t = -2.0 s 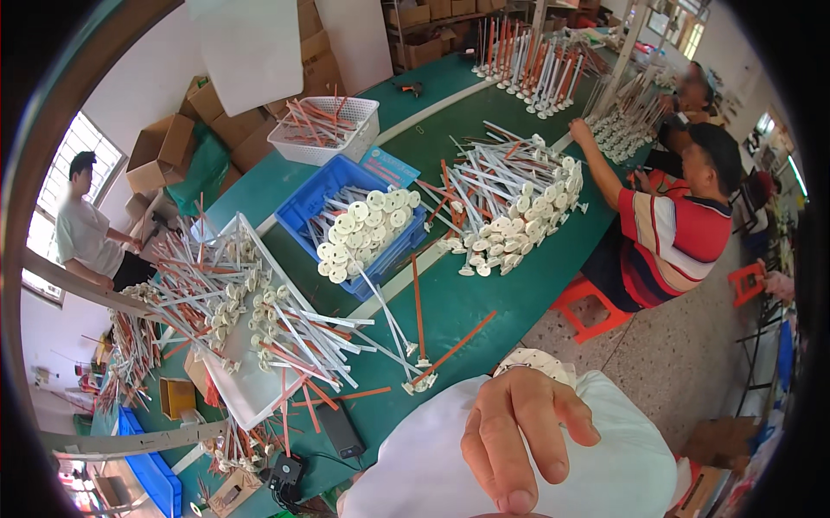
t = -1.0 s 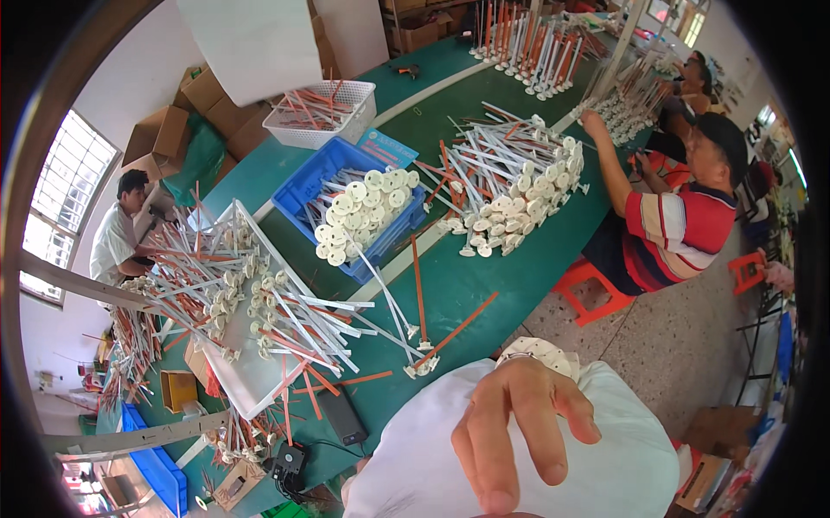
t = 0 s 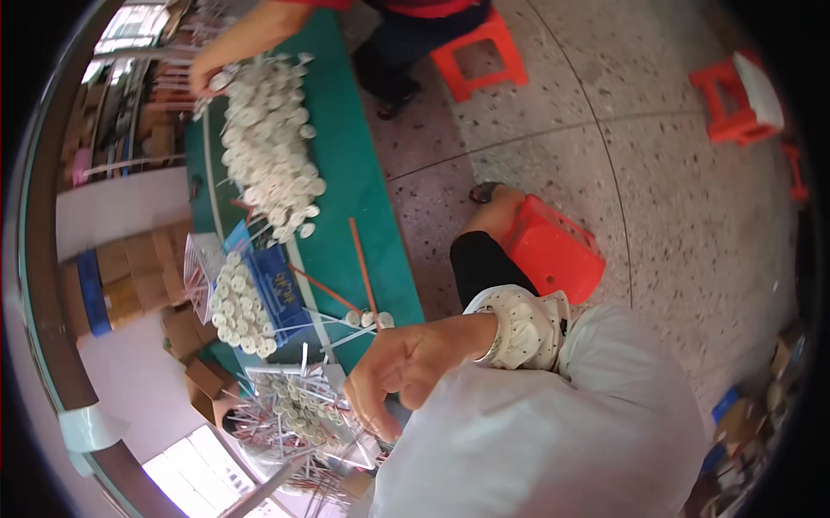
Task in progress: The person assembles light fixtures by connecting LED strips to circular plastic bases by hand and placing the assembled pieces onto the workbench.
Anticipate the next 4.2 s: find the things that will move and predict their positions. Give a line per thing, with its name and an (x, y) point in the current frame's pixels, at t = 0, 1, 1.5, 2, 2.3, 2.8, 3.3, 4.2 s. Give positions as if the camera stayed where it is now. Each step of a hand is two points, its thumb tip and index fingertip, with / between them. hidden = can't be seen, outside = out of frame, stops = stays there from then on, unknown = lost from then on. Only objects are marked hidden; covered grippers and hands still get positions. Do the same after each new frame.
LED strip with round white base: (327, 316) (327, 316) (327, 316) (327, 316) (331, 332) (333, 309) (329, 313) (249, 366)
left hand: (348, 416)/(335, 421) (458, 410)/(456, 410) (456, 410)/(462, 411) (371, 381)/(361, 375) (370, 359)/(365, 352) (353, 457)/(360, 444) (424, 495)/(421, 501) (287, 431)/(284, 402)
right hand: (413, 407)/(388, 433) (306, 382)/(279, 364) (295, 316)/(295, 311) (337, 314)/(339, 307) (353, 322)/(345, 313) (361, 295)/(361, 293) (369, 300)/(364, 303) (270, 407)/(268, 409)

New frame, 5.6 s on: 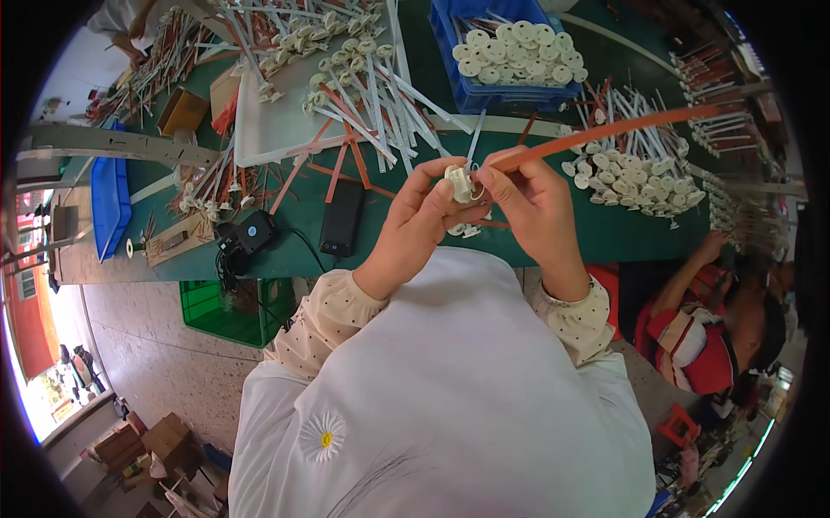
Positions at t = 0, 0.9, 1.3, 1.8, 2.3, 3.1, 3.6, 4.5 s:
LED strip with round white base: (571, 140) (479, 79) (512, 78) (537, 94) (667, 90) (518, 53) (534, 55) (672, 133)
left hand: (443, 181)/(466, 165) (418, 148)/(474, 168) (418, 156)/(470, 175) (414, 155)/(457, 172) (372, 176)/(397, 178) (532, 143)/(536, 115) (528, 154)/(534, 131) (441, 216)/(449, 193)
right hand: (483, 177)/(485, 171) (451, 161)/(463, 166) (447, 174)/(460, 177) (510, 158)/(504, 166) (657, 143)/(658, 132) (563, 112)/(553, 102) (551, 147)/(554, 125) (673, 156)/(674, 149)

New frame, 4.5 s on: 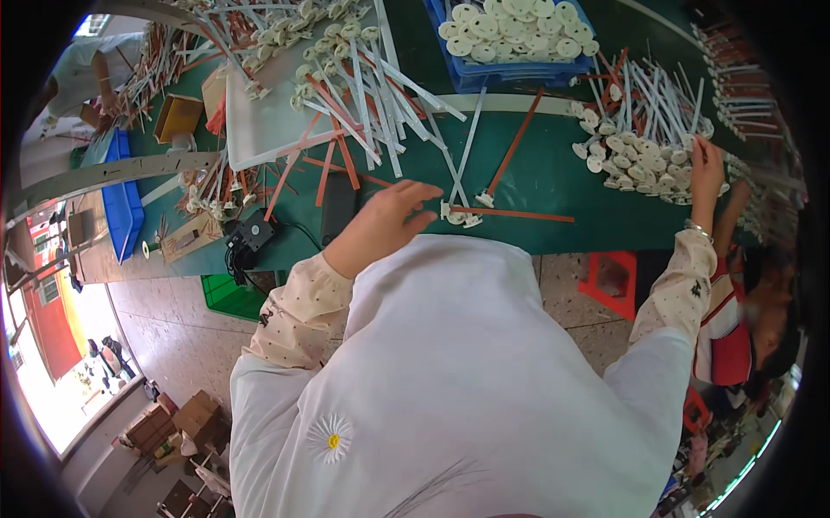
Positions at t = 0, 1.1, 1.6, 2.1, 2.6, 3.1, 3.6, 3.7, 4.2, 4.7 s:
LED strip with round white base: (508, 214) (487, 104) (455, 85) (487, 91) (577, 68) (699, 138) hidden hidden hidden hidden
LED strip with round white base: (512, 148) (512, 148) (512, 148) (512, 148) (512, 148) (512, 148) (512, 148) (512, 148) (583, 192) (551, 115)
left hand: (432, 215)/(440, 190) (454, 164)/(483, 185) (457, 147)/(491, 174) (468, 153)/(499, 176) (515, 126)/(543, 142) (524, 344)/(555, 350) (565, 349)/(563, 336) (475, 347)/(472, 324) (509, 244)/(528, 209) (516, 222)/(536, 203)
right hand: (697, 142)/(697, 134) (494, 231)/(498, 208) (483, 205)/(490, 195) (490, 208)/(493, 206) (590, 178)/(602, 171) (704, 166)/(703, 161) (516, 204)/(511, 186) (496, 215)/(491, 195) (537, 238)/(553, 216) (541, 220)/(563, 207)

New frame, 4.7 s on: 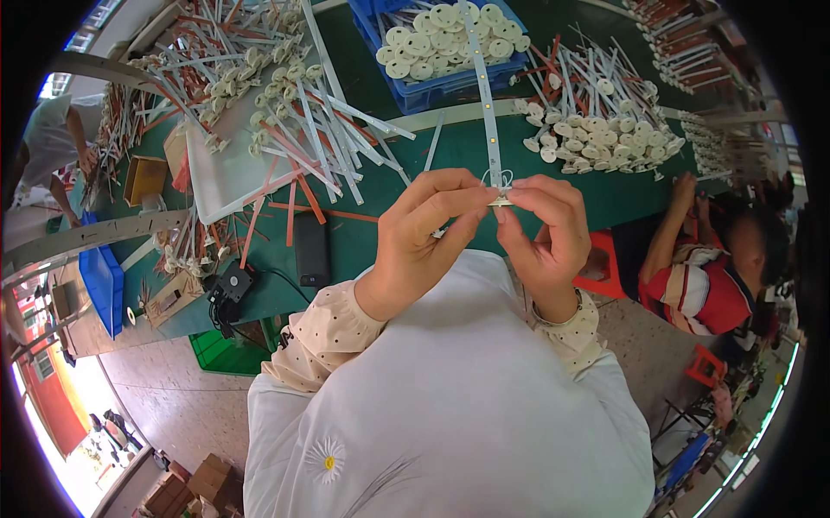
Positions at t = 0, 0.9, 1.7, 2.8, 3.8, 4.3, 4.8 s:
LED strip with round white base: (488, 110) (656, 74) hidden hidden hidden hidden hidden
LED strip with round white base: (396, 164) (396, 164) (396, 164) (467, 126) (658, 106) hidden hidden
LED strip with round white base: (429, 158) (429, 158) (429, 158) (429, 158) (429, 158) (429, 158) (463, 182)
left hand: (475, 217)/(489, 194) (435, 230)/(442, 196) (411, 241)/(423, 213) (476, 232)/(490, 201) (393, 246)/(410, 216) (415, 236)/(422, 230) (409, 231)/(413, 221)
right hand: (498, 210)/(514, 190) (667, 127)/(667, 121) (474, 232)/(457, 218) (494, 223)/(500, 204) (673, 135)/(672, 125) (456, 212)/(458, 211) (439, 225)/(445, 230)

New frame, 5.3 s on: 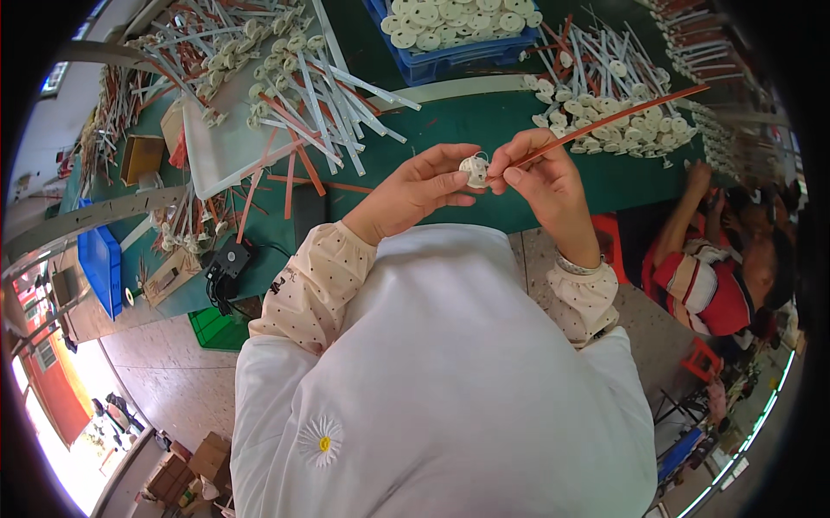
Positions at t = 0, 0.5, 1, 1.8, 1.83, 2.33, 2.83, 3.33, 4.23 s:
LED strip with round white base: (577, 133) (595, 146) (596, 132) (607, 127) (613, 130) (621, 76) (610, 50) (583, 59) (606, 69)
left hand: (462, 172)/(477, 155) (433, 147)/(464, 147) (430, 153)/(464, 148) (435, 160)/(475, 173) (438, 160)/(476, 172) (437, 153)/(476, 149) (464, 166)/(466, 124) (471, 193)/(460, 153) (463, 185)/(472, 144)
right hand: (509, 170)/(508, 155) (488, 141)/(483, 125) (491, 157)/(490, 142) (487, 172)/(486, 167) (488, 174)/(486, 168) (495, 159)/(490, 157) (487, 127)/(480, 122) (474, 154)/(475, 152) (487, 141)/(490, 139)

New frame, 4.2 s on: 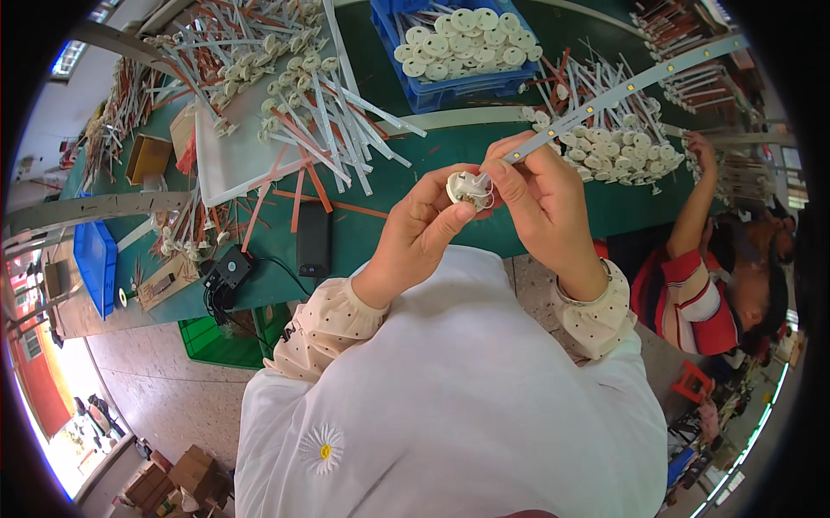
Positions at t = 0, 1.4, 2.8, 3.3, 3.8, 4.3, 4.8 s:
LED strip with round white base: (597, 105) (486, 85) (652, 94) (650, 115) hidden hidden hidden
LED strip with round white base: hidden hidden hidden hidden hidden (352, 145) (324, 155)
left hand: (468, 206)/(476, 171) (457, 154)/(492, 162) (455, 169)/(476, 168) (341, 145)/(344, 133) (271, 130)/(299, 99) (297, 132)/(325, 88) (275, 182)/(281, 159)
right hand: (491, 167)/(493, 167) (490, 176)/(491, 151) (664, 140)/(664, 132) (665, 157)/(666, 143) (557, 217)/(556, 201) (472, 207)/(464, 191) (434, 210)/(425, 199)

